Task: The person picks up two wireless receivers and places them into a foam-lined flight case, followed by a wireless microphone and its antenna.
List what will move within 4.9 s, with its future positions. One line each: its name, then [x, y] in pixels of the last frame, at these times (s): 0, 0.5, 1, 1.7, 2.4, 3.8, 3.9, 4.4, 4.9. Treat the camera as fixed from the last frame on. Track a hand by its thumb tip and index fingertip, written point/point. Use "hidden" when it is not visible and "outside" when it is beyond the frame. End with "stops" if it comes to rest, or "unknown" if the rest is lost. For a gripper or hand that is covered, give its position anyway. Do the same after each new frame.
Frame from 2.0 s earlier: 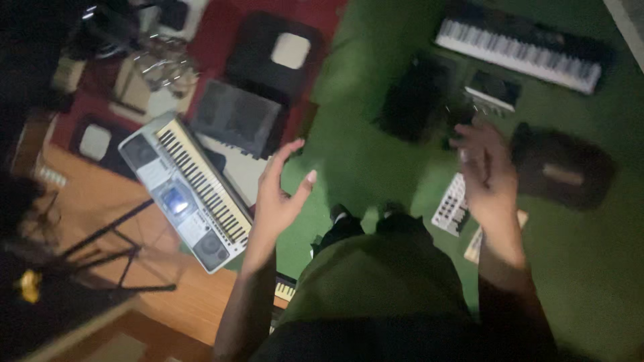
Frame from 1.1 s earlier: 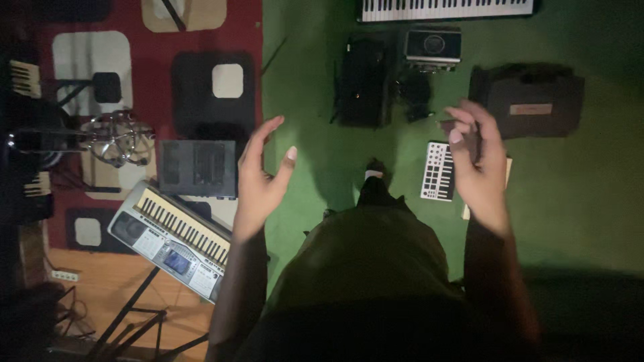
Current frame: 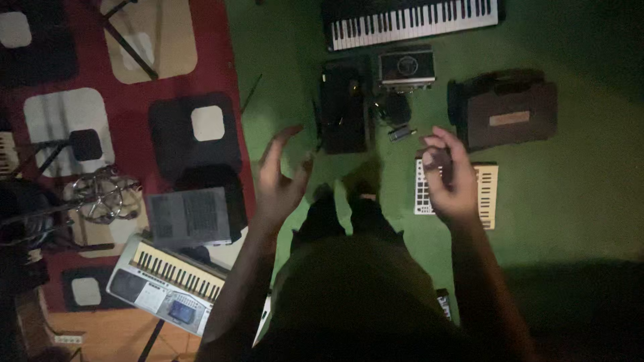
black wireless bodypack with lapel mic cable: hidden hidden hidden hidden [330, 123] [322, 129] [324, 135] [298, 176] [314, 180]
black wireless bodypack with belt clip: hidden hidden hidden hidden [352, 109] [385, 124] [390, 129] [408, 158] [412, 170]
left hand: [308, 156]/[297, 127] [314, 121]/[298, 98] [321, 117]/[307, 101] [331, 126]/[324, 117] [333, 125]/[326, 121] [319, 129]/[319, 130] [314, 138]/[313, 136] [284, 185]/[298, 173] [299, 182]/[302, 164]
right hand: [425, 162]/[435, 134] [376, 118]/[384, 92] [368, 114]/[370, 95] [359, 114]/[363, 103] [348, 111]/[354, 110] [391, 136]/[394, 121] [401, 138]/[405, 125] [428, 168]/[411, 160] [433, 183]/[410, 171]

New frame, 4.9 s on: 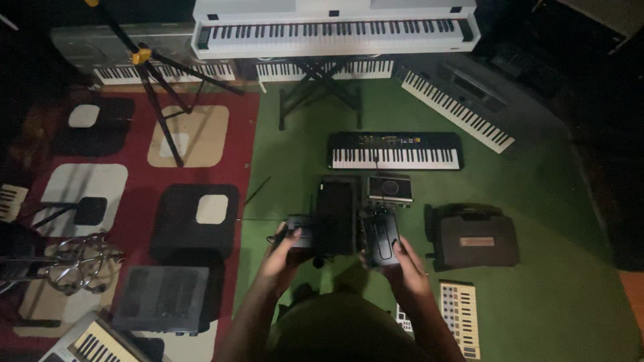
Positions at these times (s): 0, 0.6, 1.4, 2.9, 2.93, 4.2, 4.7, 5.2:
black wireless bodypack with lapel mic cable: [307, 233] [344, 238] [340, 227] outside outside outside outside outside
black wireless bodypack with belt clip: [381, 237] [407, 248] [375, 268] outside outside outside outside outside
left hand: [296, 231]/[299, 221] [323, 233]/[335, 227] [331, 222]/[343, 219] outside outside outside outside outside
right hand: [396, 247]/[381, 239] [430, 251]/[406, 237] [388, 290]/[384, 269] outside outside outside outside outside

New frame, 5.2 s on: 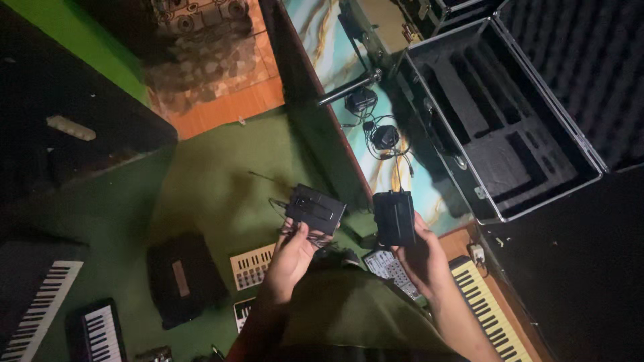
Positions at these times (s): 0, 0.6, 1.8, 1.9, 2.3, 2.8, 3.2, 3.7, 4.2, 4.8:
black wireless bodypack with lapel mic cable: [316, 209] [340, 142] [415, 152] [414, 162] [399, 185] [402, 190] stops
black wireless bodypack with belt clip: [394, 218] [398, 160] [421, 194] [418, 203] [400, 216] [406, 214] [413, 211] stops
left hand: [305, 222]/[312, 209] [324, 146]/[330, 137] [409, 144]/[421, 147] [409, 155]/[419, 156] [397, 179]/[396, 183] [403, 185]/[402, 182] [401, 187]/[398, 181] [402, 185]/[401, 177] [410, 165]/[415, 153] [435, 126]/[467, 101]
right hand: [418, 225]/[401, 207] [415, 167]/[402, 155] [429, 208]/[429, 201] [423, 218]/[425, 213] [401, 227]/[408, 228] [409, 223]/[415, 226] [415, 219]/[424, 222] [415, 218]/[429, 219] [431, 211]/[451, 214] [466, 214]/[509, 207]

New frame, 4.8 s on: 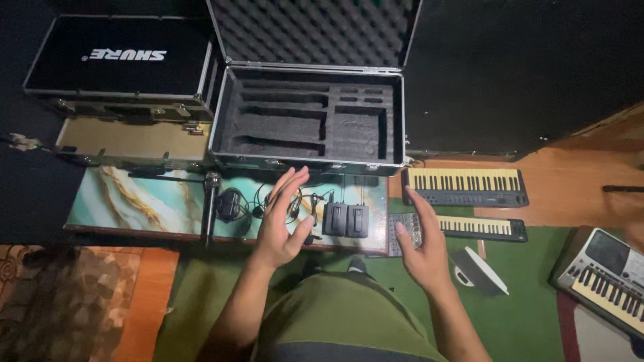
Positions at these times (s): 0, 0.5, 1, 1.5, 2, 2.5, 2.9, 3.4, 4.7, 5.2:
left hand: [312, 218]/[305, 177] [329, 228]/[323, 186] [390, 255]/[387, 185] [419, 231]/[440, 184] [409, 218]/[430, 199] [436, 250]/[456, 244] [511, 319]/[532, 315] outside outside outside
right hand: [400, 227]/[411, 192] [434, 240]/[447, 205] [455, 285]/[471, 218] [457, 270]/[490, 234] [451, 284]/[478, 270] outside outside outside outside outside

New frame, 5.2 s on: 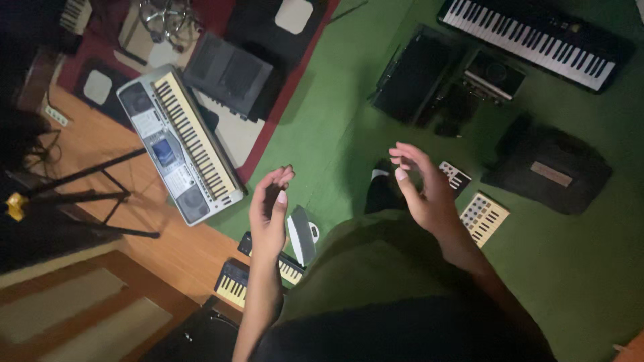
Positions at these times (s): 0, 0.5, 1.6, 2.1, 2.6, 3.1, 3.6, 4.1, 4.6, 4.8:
left hand: [283, 193]/[280, 171] [348, 92]/[345, 71] outside outside outside outside outside outside outside outside
right hand: [398, 170]/[398, 145] [497, 78]/[501, 54] [542, 37]/[562, 32] [487, 29]/[505, 25] [486, 9]/[501, 2] [493, 5]/outside outside [430, 1]/outside outside outside

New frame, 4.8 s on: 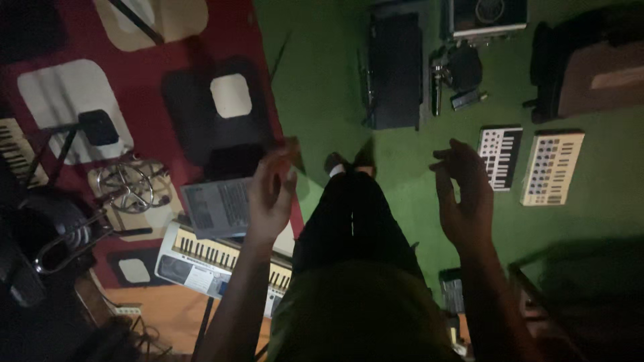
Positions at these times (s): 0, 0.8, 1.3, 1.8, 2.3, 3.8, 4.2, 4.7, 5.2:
thin black rod antenna: [281, 55] [281, 55] [281, 55] [281, 55] [281, 55] [284, 52] [285, 51] [298, 58] [314, 78]
thin black rod antenna: [366, 85] [366, 85] [366, 85] [366, 85] [366, 85] [366, 85] [366, 68] [365, 72] [360, 79]
left hand: [292, 175]/[287, 154] [229, 141]/[226, 103] [244, 141]/[246, 99] [282, 104]/[272, 68] [289, 92]/[281, 72] [282, 79]/[278, 76] [284, 78]/[279, 70] [300, 85]/[298, 68] [303, 92]/[303, 79]
right hand: [442, 171]/[453, 144] [378, 173]/[399, 148] [363, 179]/[390, 153] [372, 126]/[392, 110] [370, 110]/[384, 97] [369, 89]/[374, 93] [361, 92]/[369, 93] [361, 96]/[374, 88] [359, 101]/[364, 101]

